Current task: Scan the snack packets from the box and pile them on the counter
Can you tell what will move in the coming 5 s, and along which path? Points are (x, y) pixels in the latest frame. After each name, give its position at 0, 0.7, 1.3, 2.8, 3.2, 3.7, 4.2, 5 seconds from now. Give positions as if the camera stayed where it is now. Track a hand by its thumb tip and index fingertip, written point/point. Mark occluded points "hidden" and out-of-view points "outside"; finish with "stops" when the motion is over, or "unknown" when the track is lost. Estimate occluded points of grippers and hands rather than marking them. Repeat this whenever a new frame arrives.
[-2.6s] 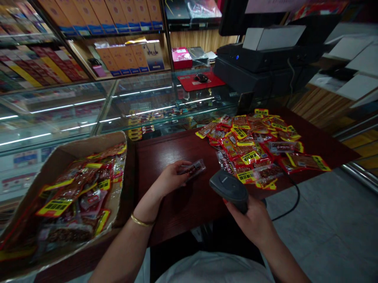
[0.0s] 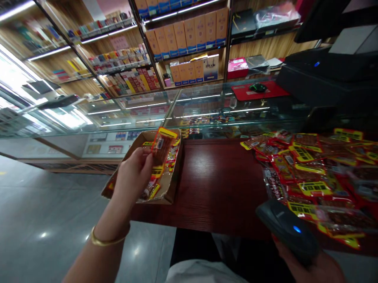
dark gray barcode scanner: (288, 228) (280, 215) (281, 217) (294, 231) (292, 225) (290, 216) (288, 207) (290, 215)
orange snack packet with yellow ends: (162, 147) (226, 175) (226, 170) hidden hidden hidden hidden hidden
left hand: (153, 157)/(154, 156) (229, 177)/(226, 173) (223, 177)/(228, 160) (275, 147)/(282, 142) (127, 152)/(127, 146) (124, 180)/(121, 175) (148, 155)/(146, 156) (221, 163)/(224, 159)
right hand: (276, 241)/(277, 240) (269, 226)/(268, 223) (269, 226)/(270, 224) (285, 243)/(282, 240) unknown

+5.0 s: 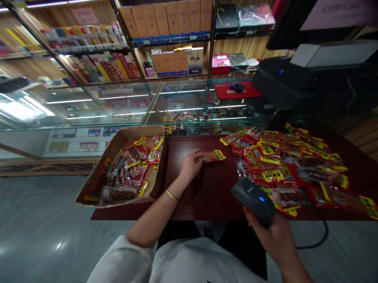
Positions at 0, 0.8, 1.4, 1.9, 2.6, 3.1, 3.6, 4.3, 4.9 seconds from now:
dark gray barcode scanner: (254, 200) (236, 196) (236, 199) (248, 205) (265, 215) (257, 211) (250, 206) (243, 202) (231, 206)
orange snack packet with yellow ends: (211, 156) (205, 153) (205, 157) (219, 149) hidden hidden hidden hidden hidden
small clear packet of dark snack: hidden hidden hidden hidden hidden (124, 165) (158, 156) (199, 159) (207, 165)
left hand: (202, 159)/(205, 155) (197, 159)/(200, 153) (198, 161)/(200, 158) (217, 155)/(217, 149) (239, 160)/(243, 149) (124, 173)/(122, 166) (155, 165)/(156, 152) (199, 159)/(202, 162) (203, 161)/(210, 166)
right hand: (246, 211)/(244, 211) (230, 205)/(230, 202) (231, 210)/(232, 206) (243, 214)/(241, 208) (254, 225)/(254, 224) unknown

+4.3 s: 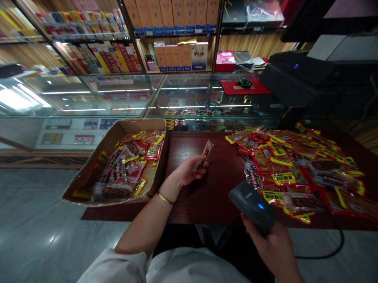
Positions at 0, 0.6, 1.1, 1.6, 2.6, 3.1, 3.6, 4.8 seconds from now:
dark gray barcode scanner: (253, 206) (239, 210) (241, 209) (268, 218) (253, 211) (242, 216) (254, 215) (260, 209)
small clear packet of dark snack: (204, 156) (211, 164) (212, 163) (300, 156) hidden hidden hidden hidden
small clear packet of dark snack: hidden hidden hidden hidden hidden (121, 163) (132, 158) (213, 168)
left hand: (205, 156)/(207, 160) (208, 158)/(215, 164) (211, 161)/(215, 162) (274, 158)/(288, 157) (143, 160)/(144, 149) (126, 173)/(120, 162) (135, 161)/(137, 155) (212, 162)/(220, 171)
right hand: (243, 217)/(242, 214) (236, 221)/(233, 214) (238, 220)/(234, 210) (265, 231)/(259, 219) (246, 224)/(245, 219) (236, 229)/(234, 223) (245, 226)/(245, 223) (251, 219)/(251, 216)

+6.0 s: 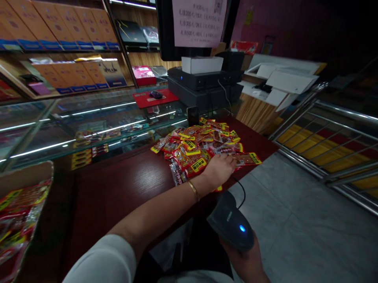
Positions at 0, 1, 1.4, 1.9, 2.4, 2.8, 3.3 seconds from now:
dark gray barcode scanner: (232, 222) (194, 209) (193, 216) (185, 221) (174, 217) (175, 219) (189, 219)
small clear packet of dark snack: hidden hidden outside (117, 202) (127, 205) (127, 206) (129, 200)
left hand: (231, 167)/(234, 165) outside outside (101, 178)/(125, 183) (123, 184)/(143, 201) (122, 184)/(143, 204) (143, 196)/(144, 193)
right hand: (220, 235)/(222, 242) (186, 233)/(189, 227) (186, 240)/(187, 239) (176, 242)/(179, 241) (170, 233)/(171, 222) (173, 235)/(174, 226) (186, 235)/(182, 230)

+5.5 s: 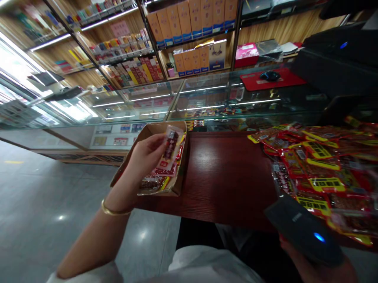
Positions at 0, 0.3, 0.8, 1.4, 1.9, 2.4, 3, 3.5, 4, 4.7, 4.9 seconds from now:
dark gray barcode scanner: (304, 231) (295, 221) (285, 213) (288, 216) (350, 270) outside (367, 277) (305, 230) (307, 232) (295, 217) (283, 211)
small clear packet of dark snack: (171, 146) (232, 161) (230, 169) (230, 164) outside hidden hidden hidden hidden hidden hidden
orange snack packet with yellow ends: hidden hidden hidden hidden hidden hidden hidden hidden (152, 145) (235, 155) (234, 154)
left hand: (173, 145)/(174, 139) (236, 160)/(238, 152) (228, 179)/(240, 165) (231, 175)/(235, 161) (358, 198)/outside outside (351, 177)/(360, 172) unknown
right hand: (284, 240)/(283, 241) (280, 233)/(278, 232) (276, 225)/(275, 218) (283, 228)/(280, 220) (315, 269)/(317, 255) (330, 279)/(330, 271) (338, 276)/(336, 281) (286, 239)/(275, 240) (286, 241)/(283, 240) (279, 226)/(278, 225) (273, 222)/(271, 218)

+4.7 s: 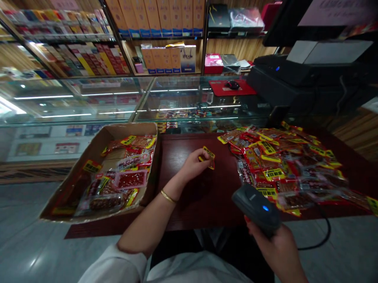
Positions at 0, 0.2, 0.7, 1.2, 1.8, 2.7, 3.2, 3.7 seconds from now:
dark gray barcode scanner: (257, 208) (248, 205) (249, 205) (246, 205) (249, 205) (272, 220) (275, 221) (254, 208)
orange snack packet with yellow ends: (207, 158) (206, 157) (212, 168) (213, 160) (207, 157) (294, 148) hidden hidden
left hand: (210, 162)/(209, 161) (200, 162)/(205, 150) (212, 170)/(206, 160) (208, 164)/(214, 158) (202, 157)/(206, 152) (288, 149)/(292, 145) (270, 142)/(270, 135) (121, 180)/(120, 165)
right hand: (246, 220)/(245, 219) (241, 217)/(239, 213) (243, 214)/(242, 210) (240, 215)/(239, 210) (243, 217)/(242, 211) (268, 233)/(263, 224) (270, 232)/(266, 232) (242, 224)/(242, 221)

